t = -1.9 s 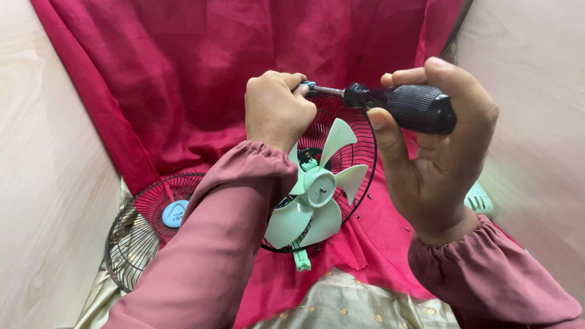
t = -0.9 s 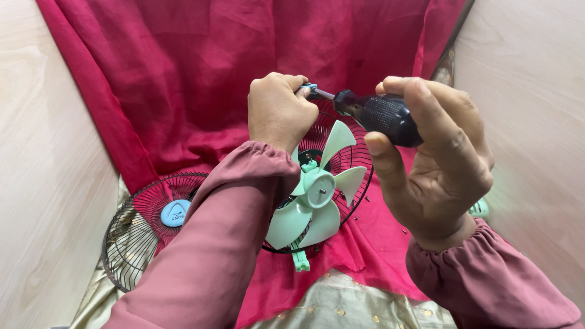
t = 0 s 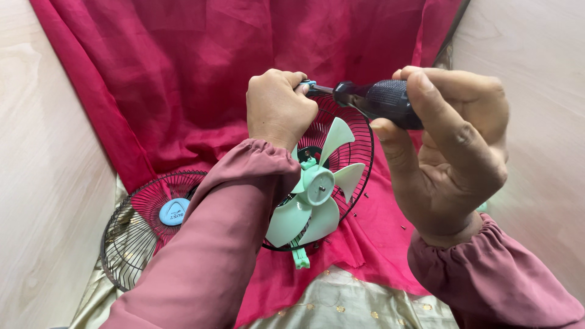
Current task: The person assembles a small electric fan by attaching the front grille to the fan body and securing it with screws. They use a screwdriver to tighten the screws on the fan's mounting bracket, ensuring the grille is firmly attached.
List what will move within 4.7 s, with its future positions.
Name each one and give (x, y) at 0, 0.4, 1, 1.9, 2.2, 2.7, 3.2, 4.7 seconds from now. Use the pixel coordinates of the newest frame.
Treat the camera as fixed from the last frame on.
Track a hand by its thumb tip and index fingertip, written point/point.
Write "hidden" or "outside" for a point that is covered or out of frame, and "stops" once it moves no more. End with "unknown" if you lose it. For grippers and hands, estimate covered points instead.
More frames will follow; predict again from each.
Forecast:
right hand: (376, 126)/(410, 82) (390, 124)/(419, 86) (393, 121)/(420, 81) (374, 129)/(409, 85) (393, 124)/(417, 81) (403, 115)/(418, 72) (377, 126)/(423, 77) (366, 128)/(398, 94)

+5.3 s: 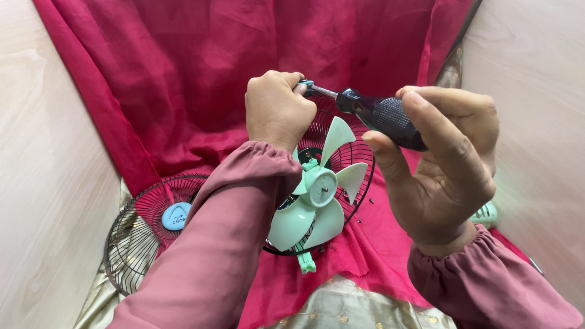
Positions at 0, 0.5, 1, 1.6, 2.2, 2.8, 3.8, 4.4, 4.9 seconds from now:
right hand: (371, 136)/(409, 98) (369, 133)/(411, 96) (375, 151)/(404, 116) (379, 138)/(425, 104) (367, 145)/(402, 106) (366, 135)/(405, 87) (382, 131)/(408, 90) (383, 129)/(416, 94) (380, 133)/(410, 94)

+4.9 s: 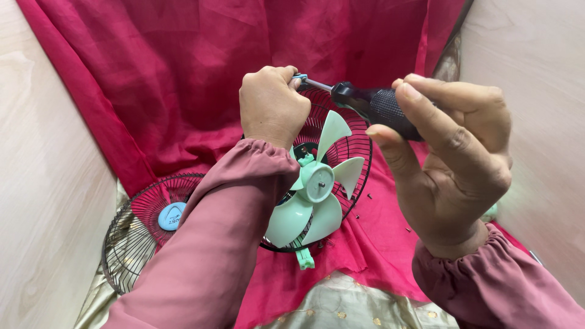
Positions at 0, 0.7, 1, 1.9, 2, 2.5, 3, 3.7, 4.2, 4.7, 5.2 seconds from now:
black-handled screwdriver: (365, 101) (360, 102) (360, 103) (360, 96) (364, 94) (371, 90) (362, 97) (380, 90) (378, 98) (375, 120) (387, 119)
right hand: (374, 130)/(402, 90) (371, 133)/(404, 81) (364, 136)/(394, 89) (380, 122)/(413, 76) (372, 118)/(409, 72) (390, 108)/(439, 44) (366, 120)/(409, 66) (395, 107)/(439, 65) (364, 104)/(411, 71) (359, 113)/(363, 105) (381, 126)/(399, 92)

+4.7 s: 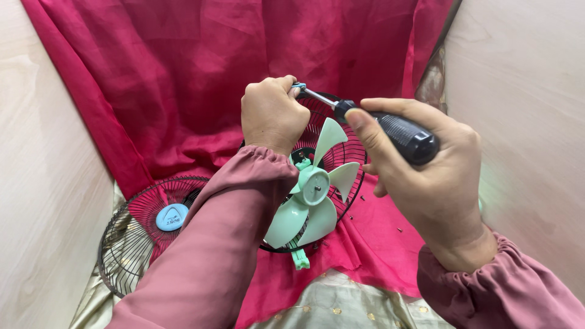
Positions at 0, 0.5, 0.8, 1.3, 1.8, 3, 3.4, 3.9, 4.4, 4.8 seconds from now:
black-handled screwdriver: (370, 123) (380, 123) (374, 141) (410, 110) (397, 162) (373, 201) (403, 199) (383, 188) stops
left hand: (295, 88)/(295, 90) (294, 87)/(295, 91) (297, 87)/(297, 89) (301, 89)/(299, 92) (298, 94)/(299, 81) (300, 90)/(301, 76) (297, 94)/(298, 79) (293, 93)/(293, 78) stops
right hand: (355, 118)/(358, 110) (375, 129)/(391, 97) (396, 126)/(386, 162) (416, 108)/(403, 130) (377, 169)/(380, 172) (364, 199)/(361, 210) (399, 207)/(412, 211) (388, 207)/(402, 190) (406, 227)/(408, 215) (351, 218)/(342, 202)

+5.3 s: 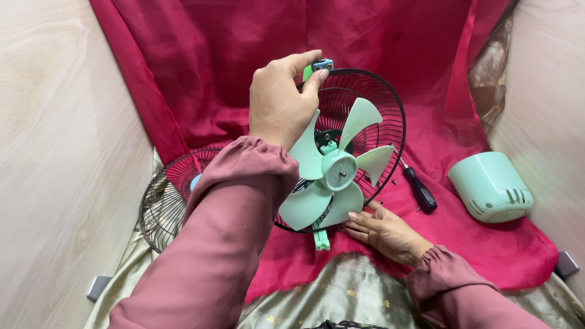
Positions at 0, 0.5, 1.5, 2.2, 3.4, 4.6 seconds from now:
fan body with mint blades and black rear grille: (333, 163) (330, 152) (333, 147) (336, 148) (340, 161) (338, 164)
left hand: (324, 73)/(315, 53) (314, 62)/(310, 52) (312, 62)/(309, 50) (324, 71)/(315, 54) (330, 92)/(321, 77) (313, 67)/(320, 58)
right hand: (354, 214)/(351, 200) (351, 197)/(348, 183) (358, 154)/(347, 148) (398, 182)/(393, 176) (363, 180)/(364, 175) (379, 169)/(361, 169)

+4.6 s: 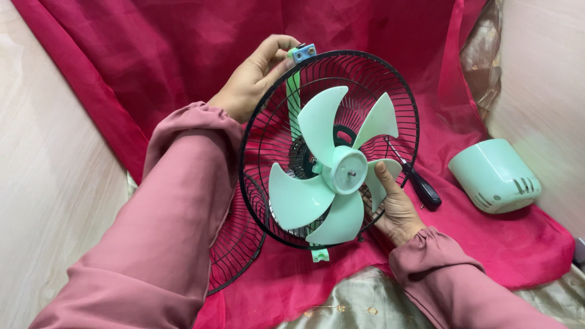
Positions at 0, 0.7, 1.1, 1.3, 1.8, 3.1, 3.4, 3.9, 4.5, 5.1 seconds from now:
left hand: (298, 57)/(306, 48) (297, 62)/(303, 53) (282, 65)/(297, 46) (291, 64)/(300, 48) (289, 61)/(293, 50) (284, 61)/(286, 52) (287, 61)/(288, 47) (288, 60)/(289, 48) (284, 60)/(284, 47) (282, 61)/(286, 50)

